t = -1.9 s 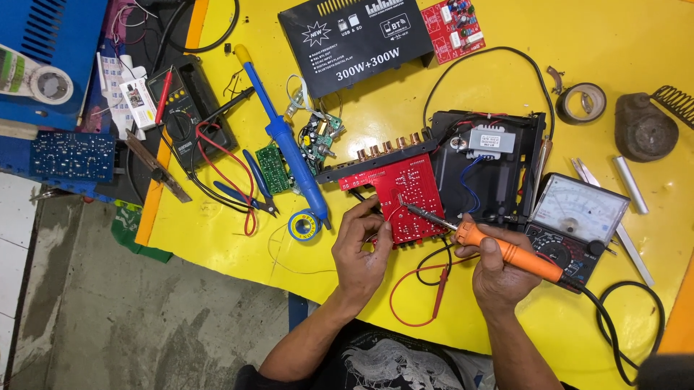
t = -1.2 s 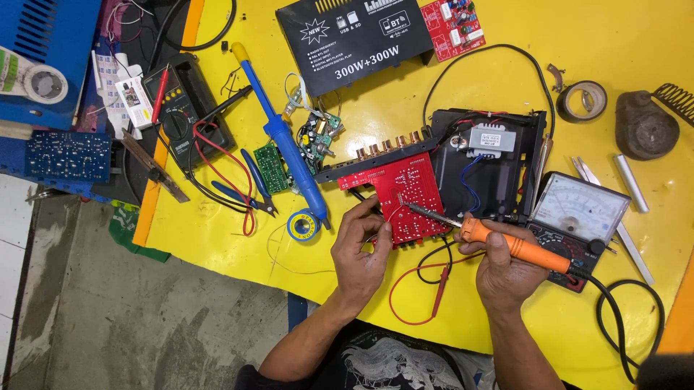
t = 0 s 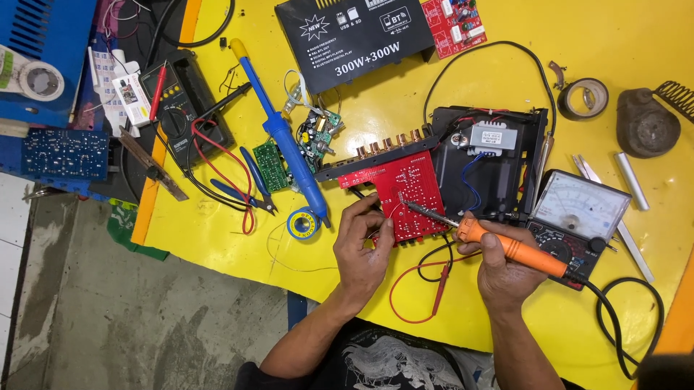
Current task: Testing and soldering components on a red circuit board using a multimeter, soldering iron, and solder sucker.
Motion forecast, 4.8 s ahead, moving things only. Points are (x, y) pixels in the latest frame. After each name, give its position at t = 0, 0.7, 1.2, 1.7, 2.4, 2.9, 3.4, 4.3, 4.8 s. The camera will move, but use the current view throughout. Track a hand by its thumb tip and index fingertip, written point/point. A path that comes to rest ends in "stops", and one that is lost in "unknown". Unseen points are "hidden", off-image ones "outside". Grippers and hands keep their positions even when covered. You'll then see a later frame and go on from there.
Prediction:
orange soldering iron: (494, 241) (521, 265) (462, 268) (394, 265) (556, 268) (467, 293) (519, 248) (498, 241) (497, 242)
blue and yellow solder sucker: (278, 128) (278, 134) (276, 124) (284, 119) (393, 284) (415, 304) (299, 233) (301, 196) (305, 207)
thin solder wire strand: (329, 269) (323, 320) stops
left hand: (388, 221)/(385, 223) (304, 163)/(275, 148) (278, 151)/(243, 124) (302, 150)/(253, 111) (367, 291)/(379, 264) (393, 291)/(403, 284) (343, 255)/(335, 229) (291, 229)/(309, 161) (291, 246)/(308, 169)
right hand: (483, 231)/(484, 222) (521, 262)/(520, 244) (436, 272)/(445, 254) (387, 271)/(378, 259) (592, 315)/(564, 257) (476, 334)/(455, 280) (516, 246)/(510, 228) (492, 237)/(489, 225) (485, 239)/(488, 229)

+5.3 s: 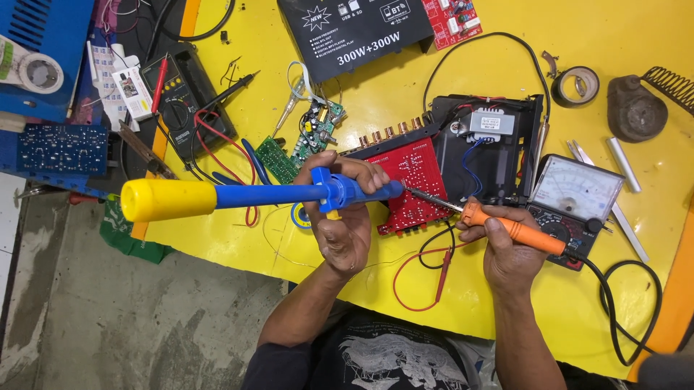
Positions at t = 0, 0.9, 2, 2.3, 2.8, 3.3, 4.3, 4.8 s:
orange soldering iron: (498, 224) (497, 224) (555, 258) (556, 250) (631, 256) (545, 267) (565, 242) (470, 212)
blue and yellow solder sucker: (325, 193) (330, 192) (282, 223) (346, 234) (357, 239) (395, 287) (360, 232) (384, 210)
left hand: (317, 234)/(331, 154) (320, 233)/(335, 154) (332, 235)/(280, 187) (357, 250)/(351, 220) (362, 259)/(360, 229) (379, 295)/(382, 281) (381, 246)/(369, 225) (402, 223)/(392, 198)
right hand: (487, 220)/(488, 212) (489, 219)/(488, 210) (552, 262)/(559, 245) (545, 260)/(559, 234) (638, 266)/(638, 240) (558, 294)/(546, 261) (546, 242)/(561, 226) (443, 220)/(464, 197)

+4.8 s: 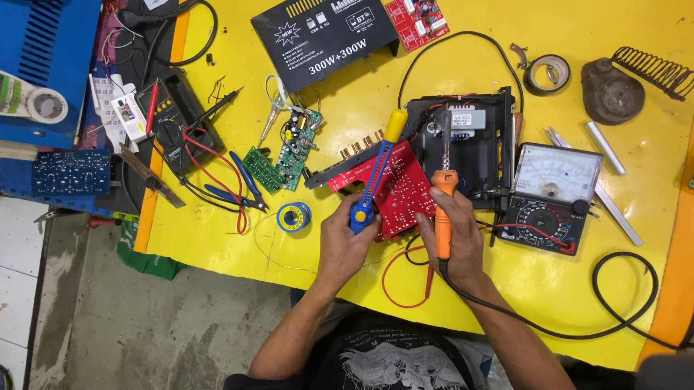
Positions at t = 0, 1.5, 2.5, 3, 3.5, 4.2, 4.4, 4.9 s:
orange soldering iron: (444, 206) (542, 272) (531, 263) (529, 257) (530, 259) (529, 257) (529, 257) (568, 277)
blue and yellow solder sucker: (363, 210) (334, 252) (334, 256) (338, 252) (339, 249) (357, 248) (359, 251) (269, 226)
red circuit board with black panel: (393, 184) (435, 216) stops
left hand: (382, 221)/(371, 198) (338, 292)/(342, 223) (330, 307)/(345, 227) (333, 301)/(346, 226) (339, 299)/(346, 219) (362, 298)/(365, 219) (367, 296)/(370, 227) (305, 224)/(256, 204)
right hand: (420, 216)/(435, 191) (541, 270)/(537, 258) (523, 258)/(521, 247) (520, 254)/(520, 242) (518, 255)/(520, 243) (519, 253)/(519, 241) (518, 253)/(519, 241) (569, 273)/(564, 259)

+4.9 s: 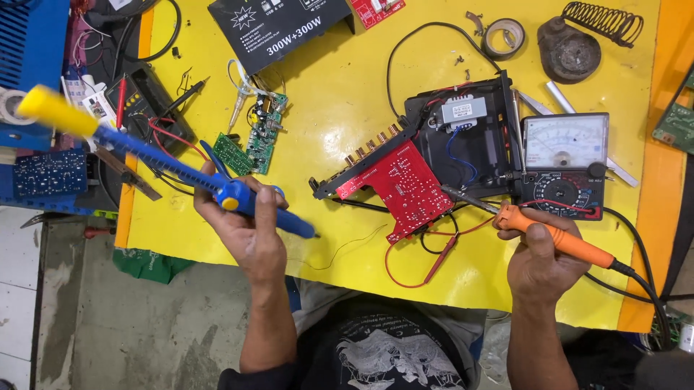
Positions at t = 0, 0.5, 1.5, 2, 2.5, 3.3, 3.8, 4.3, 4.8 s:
orange soldering iron: (536, 230) outside (658, 59) stops
blue and yellow solder sucker: (230, 195) (290, 132) (323, 149) stops
red multimeter probe: (441, 259) (441, 259) (441, 259) (440, 263) (445, 225) (420, 226) (421, 228) (425, 224) (427, 226)
left hand: (262, 189)/(211, 171) (297, 158)/(278, 116) (403, 206)/(365, 158) (402, 208)/(367, 159) (403, 207)/(372, 160) stops
right hand: (534, 225)/(530, 213) outside/(692, 186) (651, 83)/(630, 81) (451, 260)/(446, 250) (424, 213)/(434, 197) (401, 211)/(407, 200) stops

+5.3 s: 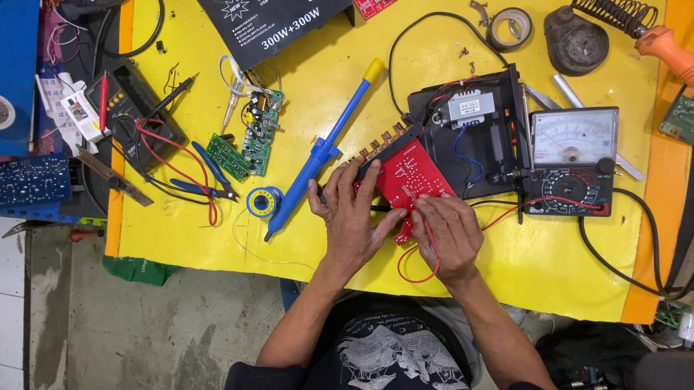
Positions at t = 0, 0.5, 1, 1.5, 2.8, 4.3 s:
red multimeter probe: (428, 231) (435, 225) (435, 226) (437, 227) (465, 220) (448, 204)
left hand: (406, 209)/(378, 165) (406, 209)/(378, 165) (406, 209)/(379, 165) (407, 210)/(379, 166) (371, 191)/(355, 162) (368, 187)/(354, 161)
right hand: (412, 212)/(416, 202) (415, 212)/(416, 203) (415, 215)/(415, 204) (419, 211)/(419, 200) (445, 206)/(446, 194) (424, 200)/(421, 191)

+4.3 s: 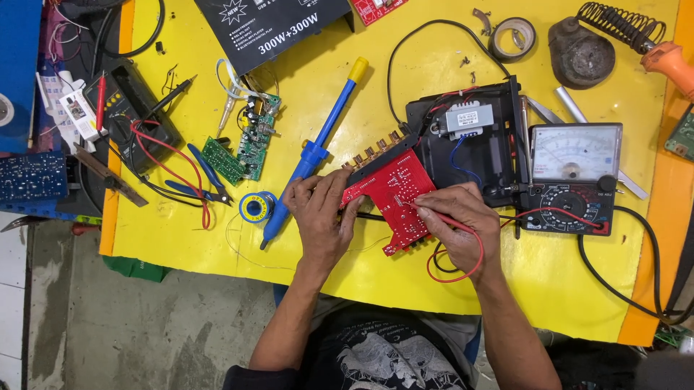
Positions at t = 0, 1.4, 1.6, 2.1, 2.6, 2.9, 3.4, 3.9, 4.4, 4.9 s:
orange soldering iron: (672, 68) (672, 68) (672, 68) (672, 68) (672, 68) (672, 68) (571, 106) (480, 140) (494, 153) (475, 143)
red multimeter probe: (442, 218) (443, 207) (446, 223) (523, 290) (446, 302) stops
right hand: (419, 212)/(416, 203) (421, 206)/(420, 201) (430, 234)/(428, 213) (534, 279)/(500, 242) (667, 123)/(644, 112) (683, 92)/(670, 74) unknown

